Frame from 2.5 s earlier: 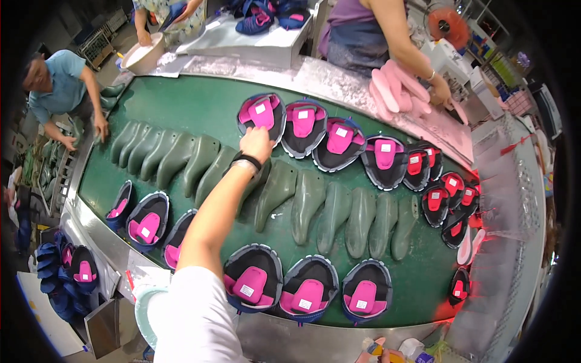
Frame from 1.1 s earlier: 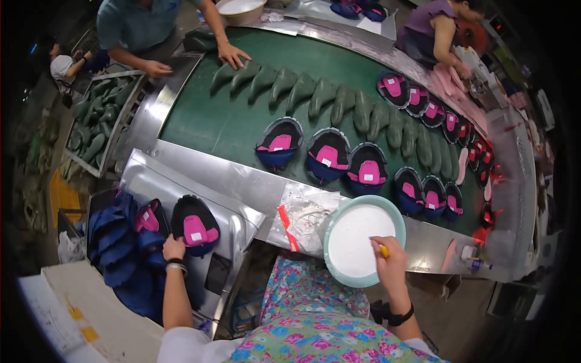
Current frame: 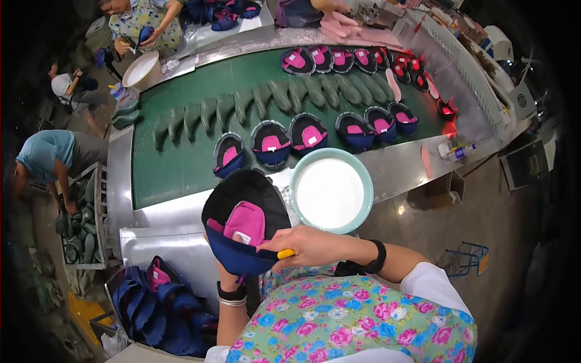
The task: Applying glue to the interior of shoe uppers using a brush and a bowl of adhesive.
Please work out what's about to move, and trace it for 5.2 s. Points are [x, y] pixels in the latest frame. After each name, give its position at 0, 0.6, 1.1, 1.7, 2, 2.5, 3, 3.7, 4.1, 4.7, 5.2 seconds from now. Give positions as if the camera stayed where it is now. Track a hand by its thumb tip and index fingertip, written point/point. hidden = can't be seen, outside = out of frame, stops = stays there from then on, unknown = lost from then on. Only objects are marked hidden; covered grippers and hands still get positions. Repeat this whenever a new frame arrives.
yellow-handled glue brush: [285, 254] [348, 196] [328, 195] [344, 210] [344, 177] [312, 175] [316, 174] [238, 184] [228, 193] [191, 236] [279, 191]
navy shoe upper with pink lining: [245, 222] [288, 270] [311, 228] [291, 203] [283, 212] [314, 221] [192, 182] [198, 162] stops
navy shoe upper with pink lining: [162, 275] [162, 275] [162, 275] [162, 275] [162, 275] [162, 275] [162, 275] [141, 275] [137, 254] [151, 221] [218, 261]
left hand: [249, 256]/[235, 234] [280, 291]/[272, 265] [302, 234]/[289, 215] [272, 217]/[265, 203] [259, 219]/[264, 215] [285, 223]/[298, 227] [193, 202]/[190, 196] [165, 275]/[154, 285] [152, 266]/[151, 263] [159, 251]/[140, 230] [192, 251]/[191, 239]
right hand: [278, 270]/[266, 253] [346, 199]/[348, 193] [332, 199]/[330, 190] [344, 204]/[346, 206] [343, 177]/[344, 176] [312, 177]/[314, 177] [315, 168]/[317, 172] [227, 176]/[233, 185] [218, 196]/[225, 200] [192, 252]/[179, 238] [268, 184]/[271, 184]

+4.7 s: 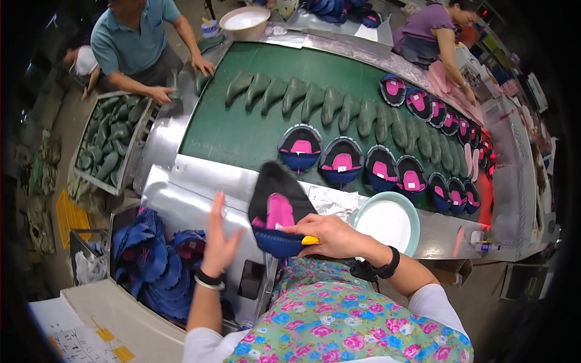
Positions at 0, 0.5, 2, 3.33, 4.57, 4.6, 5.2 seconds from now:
yellow-handled glue brush: [309, 240] [396, 228] [398, 256] [372, 221] [225, 221] [227, 222] [330, 227]
navy shoe upper with pink lining: [280, 211] [301, 271] [349, 217] [252, 158] [263, 141] stops
navy shoe upper with pink lining: hidden hidden hidden hidden [209, 176] [214, 176] [244, 219]
left hand: [243, 233]/[232, 201] [273, 243]/[273, 227] [329, 221]/[330, 207] [243, 173]/[240, 164] [186, 188]/[197, 192] [186, 190]/[198, 194] [228, 222]/[224, 207]
right hand: [301, 257]/[292, 236] [393, 219]/[388, 218] [400, 254]/[399, 255] [378, 212]/[377, 218] [232, 219]/[221, 203] [235, 219]/[224, 205] [314, 227]/[309, 221]

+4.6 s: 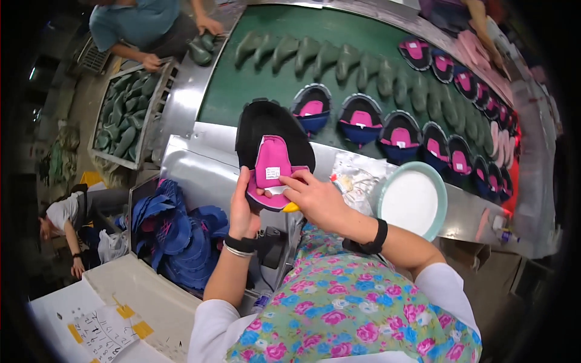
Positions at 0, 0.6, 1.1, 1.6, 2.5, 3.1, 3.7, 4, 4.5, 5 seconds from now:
yellow-handled glue brush: [291, 207] [404, 216] [429, 224] [416, 216] [417, 217] [407, 236] [351, 228] [376, 185] [397, 193] [374, 191]
navy shoe upper with pink lining: [273, 154] [322, 210] [365, 227] [377, 240] [376, 216] [365, 204] [336, 230] [344, 223] [256, 122] [288, 96]
left hand: [239, 170]/[253, 175] [292, 207]/[287, 190] [321, 219]/[321, 201] [350, 233]/[350, 214] [353, 203]/[354, 186] [342, 192]/[341, 175] [320, 215]/[328, 207] [314, 223]/[330, 213] [245, 136]/[246, 128] [267, 116]/[259, 102]
right hand: [300, 204]/[288, 189] [389, 215]/[383, 208] [429, 221]/[429, 220] [414, 217]/[417, 213] [415, 212]/[417, 218] [407, 239]/[408, 236] [357, 233]/[352, 222] [375, 187]/[379, 184] [404, 184]/[402, 191] [378, 177]/[379, 185]

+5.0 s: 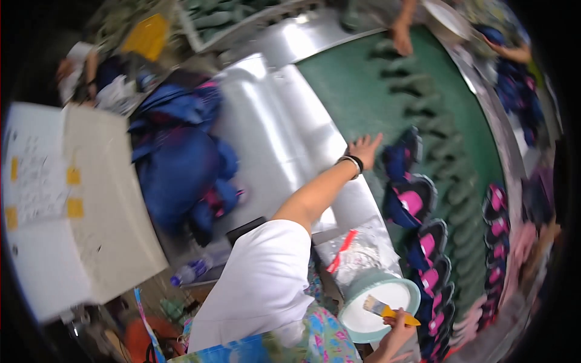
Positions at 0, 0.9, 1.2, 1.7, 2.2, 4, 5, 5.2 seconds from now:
yellow-handled glue brush: [390, 312] [393, 298] [388, 297] [370, 239] [324, 179] [324, 163] [316, 272] [387, 311]
navy shoe upper with pink lining: hidden hidden hidden [319, 147] [323, 152] [331, 145] [287, 185] [285, 275]
nested stack of navy shoe uppers: [180, 163] [176, 170] [215, 162] [274, 143] [279, 138] [258, 131] [242, 115] [242, 115]
left hand: [366, 154]/[372, 135] [159, 191]/[176, 161] [226, 157]/[242, 149] [308, 123]/[298, 117] [250, 221]/[255, 214] [302, 121]/[303, 108] [234, 169]/[260, 168] [262, 259]/[271, 254]
right hand: [402, 307]/[397, 310] [406, 275]/[393, 285] [400, 277]/[389, 285] [362, 235]/[364, 233] [318, 184]/[324, 171] [313, 162]/[325, 162] [310, 261]/[313, 249] [395, 305]/[394, 297]

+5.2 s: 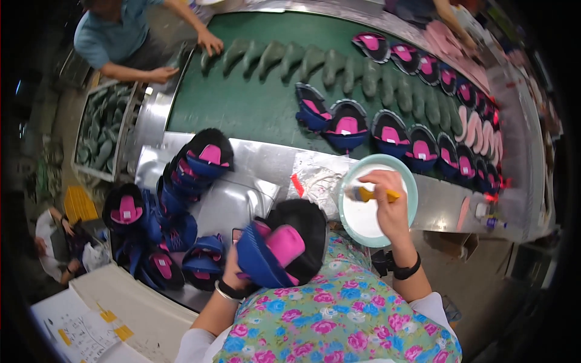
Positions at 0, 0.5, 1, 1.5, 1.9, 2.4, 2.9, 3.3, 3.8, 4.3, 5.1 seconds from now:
yellow-handled glue brush: [372, 194] [391, 209] [397, 207] [396, 216] [391, 223] [379, 226] [324, 209] [351, 178] [362, 182] [220, 156] [267, 172]
navy shoe upper with pink lining: [281, 245] [314, 239] [350, 220] [348, 192] [341, 182] [322, 180] [303, 226] [301, 211] [254, 118] [264, 107] [264, 107]
navy shoe upper with pink lining: [210, 152] [210, 152] [210, 152] [210, 152] [210, 152] [210, 152] [210, 152] [210, 152] [210, 152] [186, 149] [222, 182]
nested stack of navy shoe uppers: [183, 181] [183, 181] [183, 181] [183, 181] [183, 181] [183, 181] [183, 181] [183, 181] [183, 181] [158, 172] [160, 178]
left hand: [254, 248]/[257, 240] [270, 253]/[280, 242] [321, 220]/[324, 205] [318, 195]/[322, 184] [312, 191]/[315, 179] [295, 193]/[297, 179] [288, 191]/[308, 192] [278, 191]/[293, 196] [244, 136]/[234, 123] [174, 162]/[170, 152] [205, 212]/[203, 188]
right hand: [371, 183]/[366, 180] [389, 210]/[392, 207] [396, 210]/[397, 202] [396, 212]/[396, 217] [392, 223]/[393, 222] [379, 227]/[381, 225] [335, 216]/[329, 202] [350, 176]/[352, 179] [370, 167]/[365, 176] [217, 161]/[218, 151] [253, 172]/[251, 167]

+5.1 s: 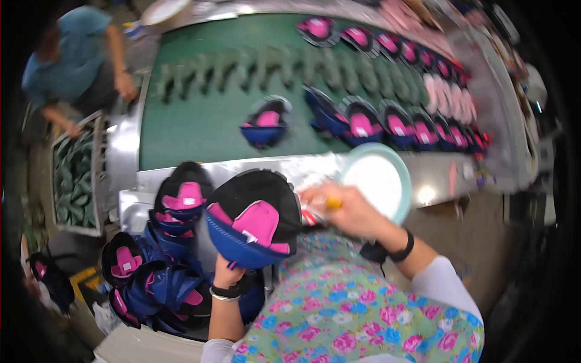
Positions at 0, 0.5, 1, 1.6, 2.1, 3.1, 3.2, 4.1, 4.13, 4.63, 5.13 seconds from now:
yellow-handled glue brush: [330, 202] [387, 205] [398, 207] [399, 221] [404, 205] [369, 186] [373, 179] [186, 207] [186, 208] [239, 217] [341, 227]
navy shoe upper with pink lining: [253, 218] [319, 258] [340, 231] [340, 210] [322, 201] [293, 223] [257, 191] [230, 116] stops
navy shoe upper with pink lining: [184, 191] [184, 191] [184, 191] [184, 191] [184, 191] [184, 191] [184, 191] [175, 188] [174, 189] [204, 195] [267, 225]
nested stack of navy shoe uppers: [175, 229] [175, 229] [175, 229] [175, 229] [175, 229] [175, 229] [175, 229] [150, 215] [150, 215] [158, 221] [158, 221]
left hand: [246, 258]/[234, 231] [304, 279]/[308, 262] [330, 242]/[328, 228] [334, 224]/[332, 215] [299, 220]/[303, 211] [260, 219]/[269, 211] [236, 208]/[238, 194] [161, 228]/[151, 221] [163, 230]/[154, 224] [204, 218]/[182, 192] [254, 245]/[245, 222]
right hand: [315, 207]/[307, 200] [385, 206]/[386, 203] [399, 212]/[400, 202] [399, 220]/[399, 222] [402, 207]/[402, 203] [369, 170]/[370, 180] [376, 162]/[375, 173] [189, 208]/[185, 203] [191, 208]/[186, 204] [227, 225]/[227, 215] [328, 227]/[325, 218]

